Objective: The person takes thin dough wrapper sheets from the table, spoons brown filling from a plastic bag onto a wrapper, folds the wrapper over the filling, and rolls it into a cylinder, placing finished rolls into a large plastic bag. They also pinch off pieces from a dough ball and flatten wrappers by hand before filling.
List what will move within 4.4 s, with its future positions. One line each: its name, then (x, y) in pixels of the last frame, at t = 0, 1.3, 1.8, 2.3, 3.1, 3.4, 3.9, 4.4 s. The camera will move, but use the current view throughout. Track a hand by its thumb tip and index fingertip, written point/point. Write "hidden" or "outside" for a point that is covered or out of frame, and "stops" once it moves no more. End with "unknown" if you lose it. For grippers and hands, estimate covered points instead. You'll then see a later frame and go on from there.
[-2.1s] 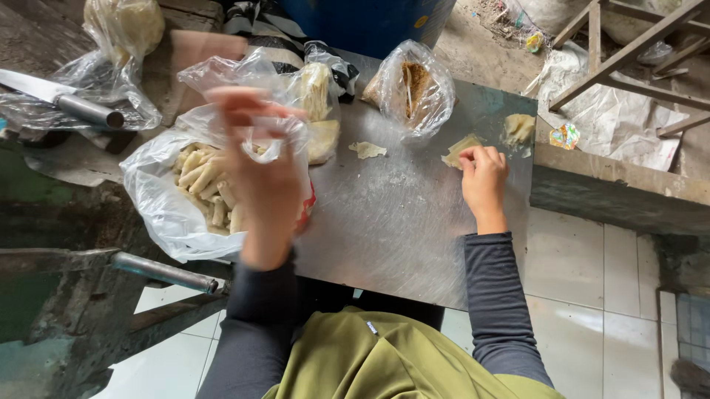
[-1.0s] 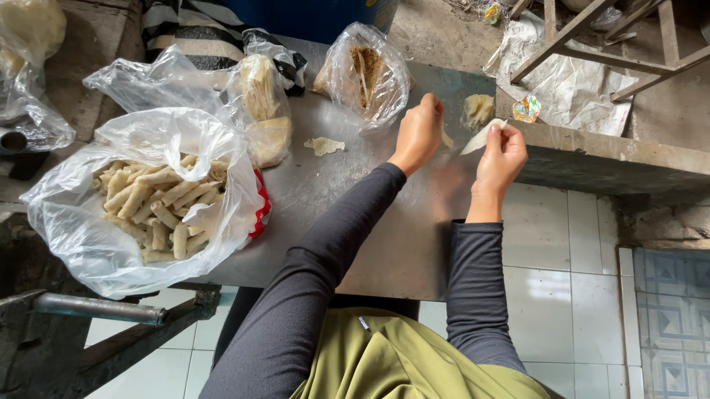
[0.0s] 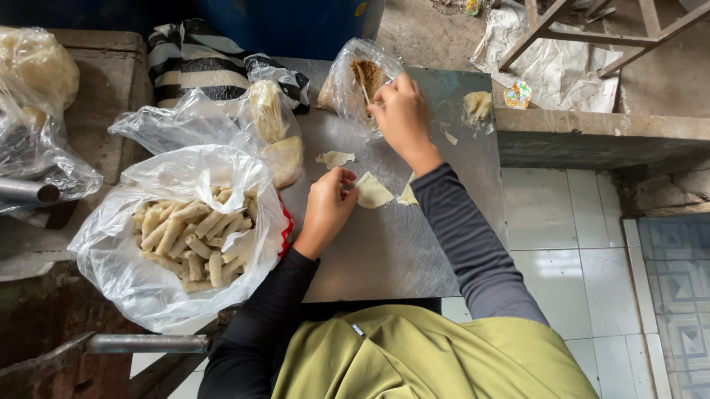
thin dough wrapper: (373, 192) (372, 180) stops
small plastic spoon: (365, 93) (370, 65) (376, 59) (378, 62) (375, 62) (372, 67) (375, 77) (381, 158)
left hand: (356, 190)/(351, 179) (355, 177)/(352, 165) stops
right hand: (371, 108)/(378, 104) (379, 73)/(380, 67) (389, 66)/(381, 57) (386, 76)/(381, 64) (386, 68)/(380, 61) (382, 70)/(376, 67) (392, 76)/(383, 70) (414, 163)/(398, 157)

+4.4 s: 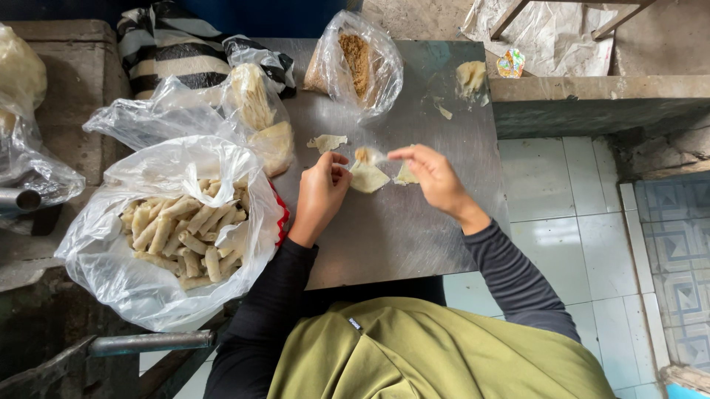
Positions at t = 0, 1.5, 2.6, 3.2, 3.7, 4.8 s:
thin dough wrapper: (367, 177) (371, 179) (370, 185) (368, 179) (363, 167) (357, 160)
left hand: (347, 174)/(344, 163) (364, 185)/(359, 181) (364, 199)/(363, 197) (364, 187)/(360, 186) (359, 175)/(356, 174) (352, 166)/(351, 164)
right hand: (409, 161)/(392, 155) (383, 182)/(393, 173) (381, 190)/(386, 186) (369, 188)/(372, 183) (369, 176)/(371, 173) (362, 162)/(365, 160)

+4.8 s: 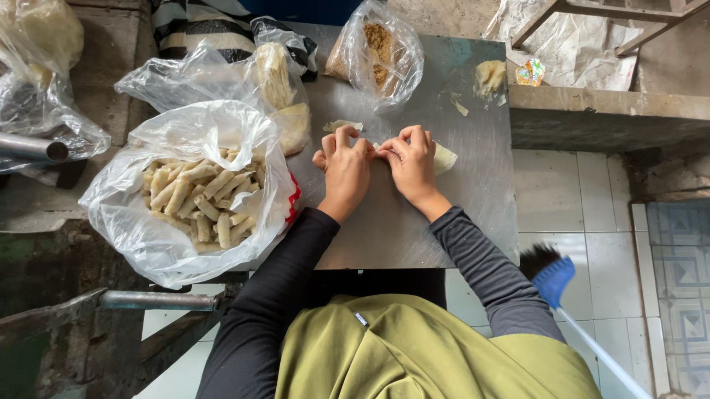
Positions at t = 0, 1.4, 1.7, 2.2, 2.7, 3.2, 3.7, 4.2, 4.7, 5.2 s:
thin dough wrapper: (443, 158) (410, 150) (372, 165) (389, 164) (387, 162) (386, 164) (387, 166) stops
small plastic spoon: hidden hidden hidden (383, 63) (389, 44) (390, 63) (417, 78) (408, 166) (406, 176) (403, 178)
left hand: (371, 155)/(370, 153) (188, 199)/(135, 180) (362, 197)/(354, 182) (373, 177)/(364, 175) (371, 168)/(363, 161) stops
right hand: (380, 152)/(384, 151) (416, 156)/(417, 154) (382, 163)/(385, 159) (379, 64)/(387, 53) (393, 37)/(393, 29) (408, 49)/(399, 49) (452, 78)/(444, 74) (432, 169)/(427, 163) (428, 193)/(422, 186) (420, 188)/(418, 182)

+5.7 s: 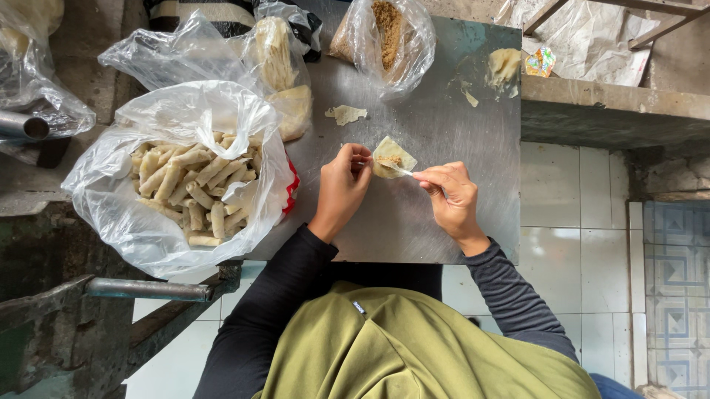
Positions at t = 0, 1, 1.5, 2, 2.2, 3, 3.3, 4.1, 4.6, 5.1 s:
small plastic spoon: (399, 170) (412, 192) (412, 167) (418, 168) (415, 166) (382, 43) stops
left hand: (371, 160)/(366, 154) (370, 163)/(363, 157) (368, 160)/(363, 155) (370, 159)/(364, 155) (370, 161)/(364, 156) (382, 170)/(376, 158) (380, 170)/(377, 161) (388, 173)/(385, 168) (381, 177)/(383, 167) (385, 176)/(379, 170)
right hand: (420, 180)/(416, 176) (436, 169)/(430, 174) (430, 149)/(423, 155) (445, 148)/(439, 153) (437, 149)/(432, 155) (406, 153)/(418, 141) (395, 165)/(412, 152) (404, 163)/(411, 160) (395, 175)/(391, 159) (393, 171)/(390, 165)

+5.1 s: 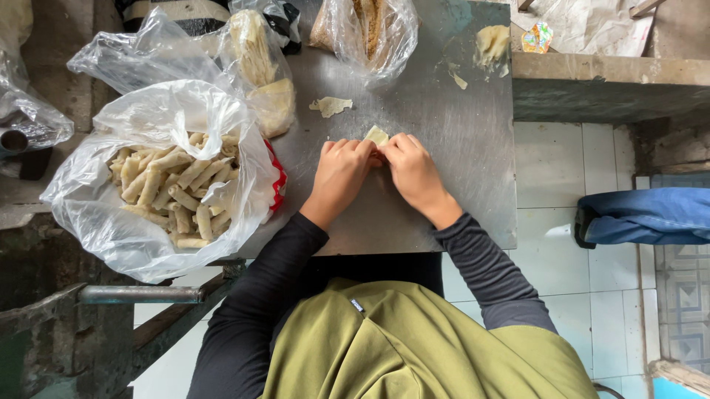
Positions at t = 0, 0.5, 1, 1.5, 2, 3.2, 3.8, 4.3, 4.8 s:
thin dough wrapper: (376, 141) (373, 141) (374, 137) (376, 138) (376, 137) (329, 122) hidden hidden hidden
clear plastic bag of stacked wrappers: (226, 62) (226, 62) (226, 62) (226, 62) (226, 62) (226, 62) (205, 77) (184, 74) (325, 74)
left hand: (376, 160)/(369, 155) (365, 150)/(367, 150) (376, 147)/(362, 145) (370, 145)/(368, 144) (371, 145)/(369, 143) (128, 233)/(27, 248) (110, 244)/(49, 217) (63, 243)/outside (343, 230)/(332, 200)
right hand: (384, 155)/(380, 148) (378, 148)/(383, 143) (380, 143)/(385, 139) (382, 145)/(387, 141) (382, 146)/(386, 138) (328, 122)/(328, 111) (198, 181)/(176, 180) (218, 39)/outside (427, 111)/(423, 115)

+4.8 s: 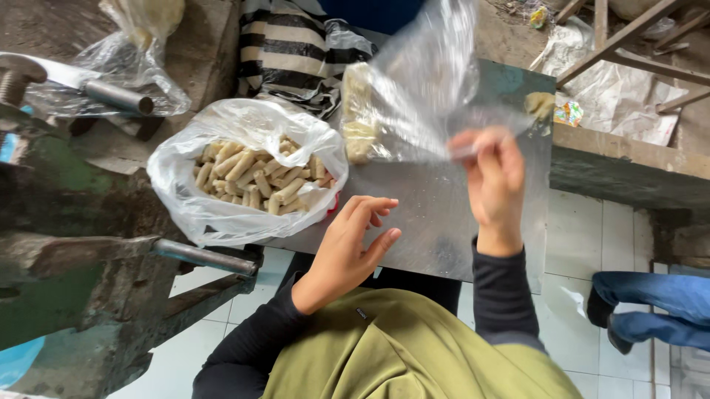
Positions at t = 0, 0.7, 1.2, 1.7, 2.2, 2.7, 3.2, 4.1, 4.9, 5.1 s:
clear plastic bag of stacked wrappers: (405, 100) (436, 111) (423, 116) (412, 131) (423, 139) (467, 140) (508, 123) (457, 164) (469, 186) (470, 185)
left hand: (397, 234)/(395, 205) (482, 173)/(457, 129) (377, 176)/(350, 144) (362, 177)/(347, 137) (362, 180)/(347, 139) (425, 149)/(387, 101) (431, 70)/(458, 54) (404, 195)/(410, 146) (399, 217)/(418, 161) (405, 214)/(418, 158)
right hand: (487, 146)/(482, 149) (532, 100)/(551, 86) (471, 124)/(440, 125) (396, 136)/(380, 113) (385, 166)/(390, 144) (430, 138)/(424, 115) (515, 120)/(516, 99) (430, 173)/(428, 149) (440, 187)/(450, 178) (445, 182)/(451, 171)

